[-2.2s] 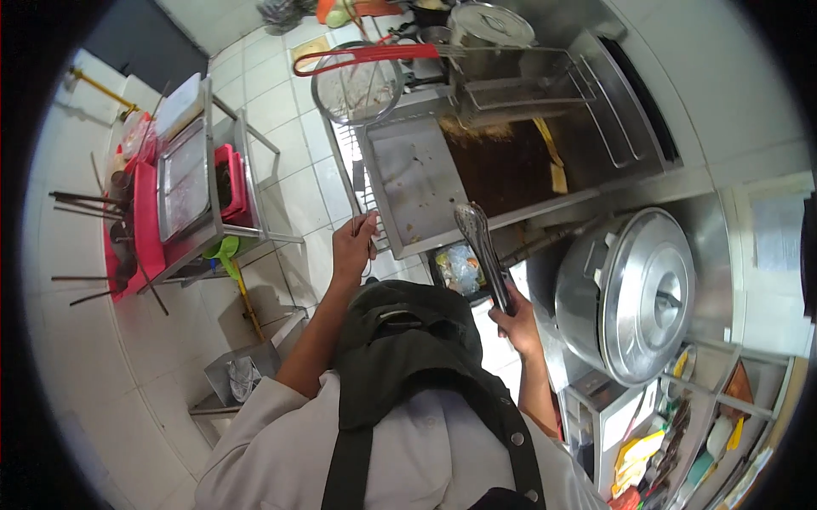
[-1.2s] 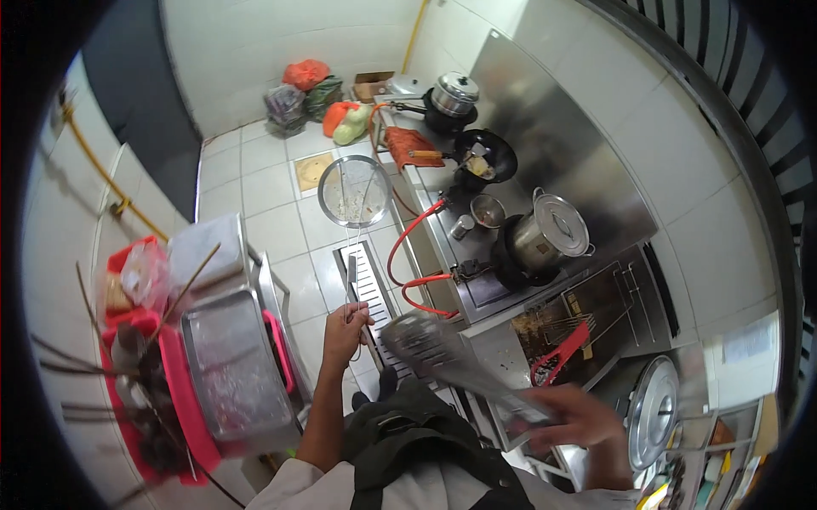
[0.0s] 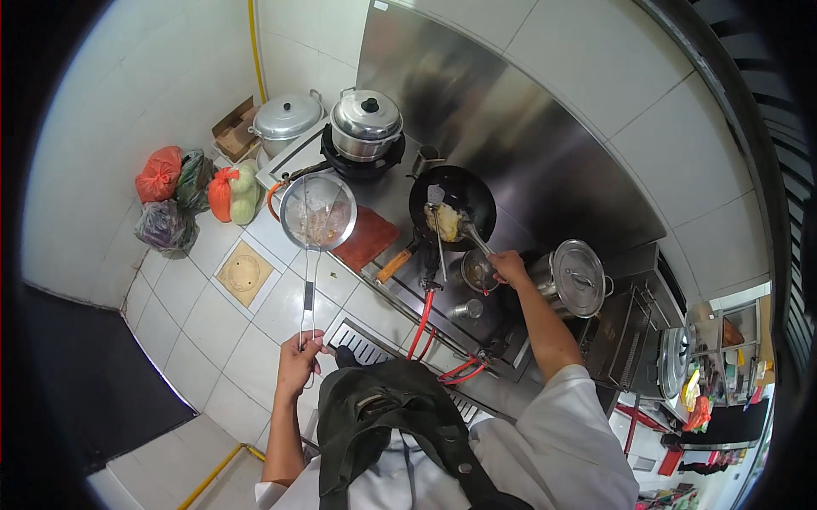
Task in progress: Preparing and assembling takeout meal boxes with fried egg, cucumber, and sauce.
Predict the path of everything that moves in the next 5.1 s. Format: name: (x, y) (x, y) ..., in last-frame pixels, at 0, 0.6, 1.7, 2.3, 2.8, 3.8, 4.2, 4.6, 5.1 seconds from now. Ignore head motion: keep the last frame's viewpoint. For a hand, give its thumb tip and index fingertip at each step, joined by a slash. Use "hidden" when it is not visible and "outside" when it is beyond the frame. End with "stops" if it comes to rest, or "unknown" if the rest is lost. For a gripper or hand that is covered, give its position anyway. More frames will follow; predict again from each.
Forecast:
round wire mesh strainer: (318, 212) (373, 170) (398, 158) (411, 163) (423, 171) (460, 187) (461, 193) (446, 188) (433, 183)
metal tongs: (475, 237) (460, 230) (446, 240) (471, 241) (479, 256) (489, 256) (468, 257) (473, 236) (477, 254)
fried egg: (444, 222) (438, 214) (457, 222) (457, 222) (457, 222) (457, 222) (455, 222) (464, 211) (451, 214)
metal spatula: (438, 227) (438, 227) (438, 227) (443, 235) (464, 242) (479, 241) (460, 237) (469, 223) (474, 235)
left hand: (320, 338)/(323, 334) (348, 283)/(349, 283) (358, 249)/(360, 252) (364, 249)/(366, 252) (370, 248)/(372, 254) (388, 239)/(391, 234) (387, 233)/(389, 228) (380, 239)/(377, 242) (390, 249)/(392, 240)
right hand: (488, 254)/(493, 267) (470, 247)/(473, 250) (451, 268)/(452, 279) (466, 268)/(462, 273) (481, 272)/(483, 276) (475, 259)/(484, 261) (461, 258)/(466, 263) (460, 253)/(468, 249) (463, 267)/(467, 267)

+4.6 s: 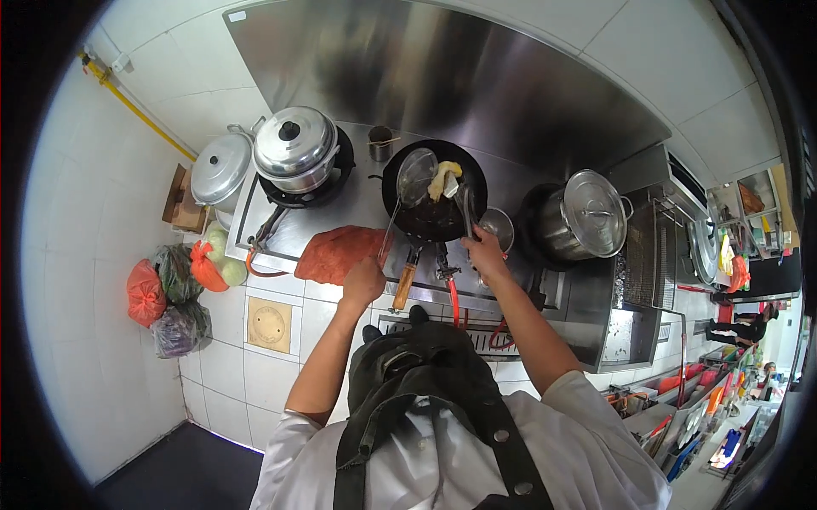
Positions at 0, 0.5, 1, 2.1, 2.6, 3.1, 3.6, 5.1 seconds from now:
round wire mesh strainer: (416, 177) (400, 179) (413, 192) (421, 169) (423, 173) (438, 161) (435, 147) (436, 172)
metal tongs: (468, 214) (480, 229) (444, 220) (479, 236) (485, 227) (455, 189) (451, 174) (458, 217)
fried egg: (444, 178) (433, 187) (414, 190) (418, 168) (418, 172) (429, 156) (425, 140) (419, 167)
metal spatula: (458, 203) (469, 212) (433, 207) (462, 220) (448, 229) stops
left hand: (377, 268)/(375, 270) (391, 273)/(388, 259) (411, 273)/(408, 262) (396, 269)/(398, 260) (402, 269)/(402, 261) (411, 269)/(408, 263) (406, 270)/(403, 261) (405, 277)/(406, 277)
right hand: (462, 240)/(468, 228) (472, 250)/(475, 245) (445, 253)/(453, 236) (470, 264)/(468, 256) (476, 262)/(482, 251) (471, 224)/(466, 223) (467, 208)/(461, 208) (466, 243)/(480, 225)

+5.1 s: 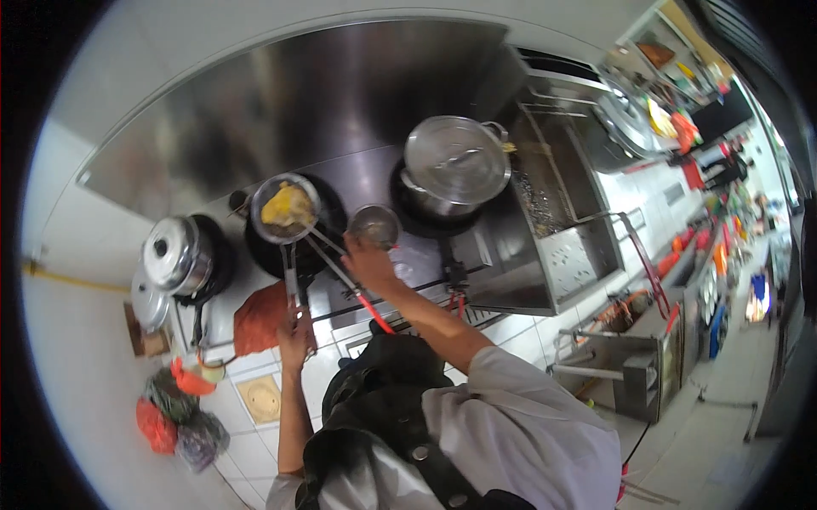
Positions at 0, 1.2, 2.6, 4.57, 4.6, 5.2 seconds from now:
round wire mesh strainer: (285, 209) (587, 155) (585, 170) (580, 170) (585, 171) (600, 169)
metal tongs: (325, 238) (567, 301) (595, 269) (627, 195) (630, 193) (620, 190)
fried egg: (286, 205) (589, 155) (584, 172) (580, 173) (584, 172) (601, 171)
left hand: (305, 318)/(307, 317) (526, 260)/(525, 241) (581, 235)/(583, 236) (557, 252)/(560, 253) (562, 243)/(564, 248) (594, 228)/(586, 221)
right hand: (346, 258)/(351, 234) (559, 339)/(557, 325) (592, 307)/(601, 291) (647, 217)/(640, 195) (647, 211)/(640, 189) (642, 206)/(640, 183)

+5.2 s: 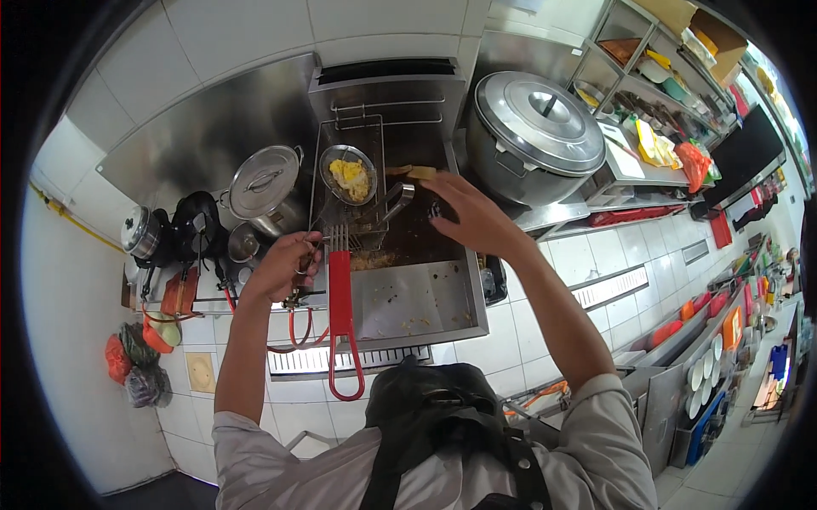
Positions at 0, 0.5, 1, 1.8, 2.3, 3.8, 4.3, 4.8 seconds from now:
round wire mesh strainer: (347, 175) (344, 127) (397, 127) (429, 247) (418, 304) (425, 300) (424, 297) (484, 235)
fried egg: (349, 177) (343, 128) (393, 123) (430, 241) (415, 305) (421, 313) (418, 309) (475, 246)
left hand: (314, 246)/(323, 239) (335, 227)/(339, 217) (503, 257)/(490, 241) (464, 379)/(461, 379) (441, 402)/(440, 402) (441, 383)/(440, 378) (428, 378)/(427, 373) (435, 376)/(435, 369)
right hand: (440, 224)/(430, 187) (527, 291)/(519, 278) (470, 224)/(464, 238) (499, 306)/(498, 306) (517, 317)/(513, 313) (525, 322)/(512, 313) (522, 332)/(510, 323) (571, 309)/(557, 299)

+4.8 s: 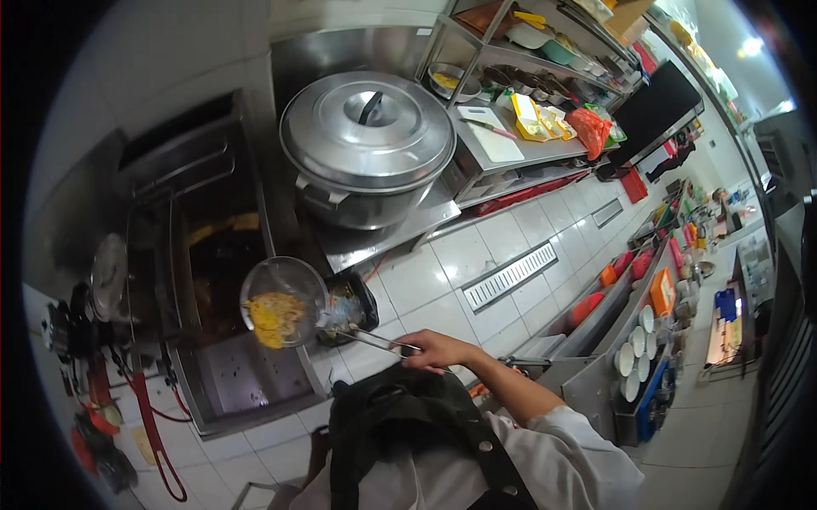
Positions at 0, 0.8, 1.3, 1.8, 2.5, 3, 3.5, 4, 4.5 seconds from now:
round wire mesh strainer: (283, 302) (517, 140) (458, 85) (450, 77) stops
metal tongs: hidden hidden hidden hidden hidden (167, 322) (163, 316) (239, 218) (248, 233)
fried egg: (276, 317) (512, 139) (457, 81) (447, 80) (447, 80) (447, 80) (447, 80) hidden hidden
left hand: (324, 421)/(323, 414) (402, 288)/(401, 284) (420, 275)/(415, 275) (431, 298)/(426, 300) (420, 362)/(414, 364) (395, 407)/(390, 407) (364, 438)/(360, 438) (357, 449)/(356, 447) (351, 458)/(349, 457)
right hand: (409, 364)/(393, 351) (549, 204)/(542, 199) (496, 104)/(494, 109) (501, 232)/(497, 234) (447, 255)/(444, 260) (159, 294)/(147, 285) (168, 282)/(158, 281) (263, 212)/(263, 197) (263, 241)/(263, 225)

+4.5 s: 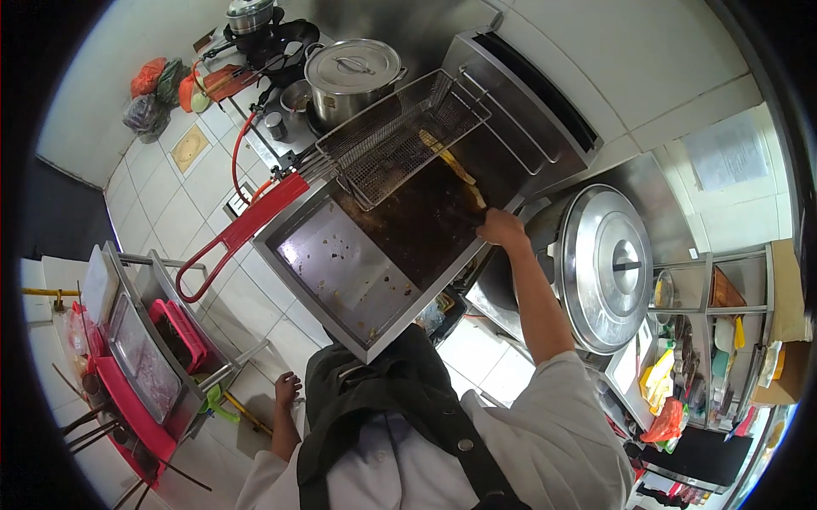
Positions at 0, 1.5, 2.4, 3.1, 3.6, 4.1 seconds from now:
metal tongs: (481, 210) (474, 201) (423, 207) (425, 205) (442, 239) (483, 218)
square piece of tofu: (477, 199) (461, 215) (445, 250) stops
long yellow food strip: (448, 158) (438, 184) (443, 196) (456, 223) stops
left hand: (294, 375)/(293, 371) (300, 380)/(299, 376) (300, 384)/(297, 378) (306, 387)/(305, 383) (305, 377)/(303, 371) (308, 387)/(306, 381)
right hand: (482, 230)/(494, 221) (488, 213)/(496, 222) (428, 222)/(428, 229) (434, 222)/(439, 230) (455, 257)/(456, 265) (495, 250)/(502, 243)

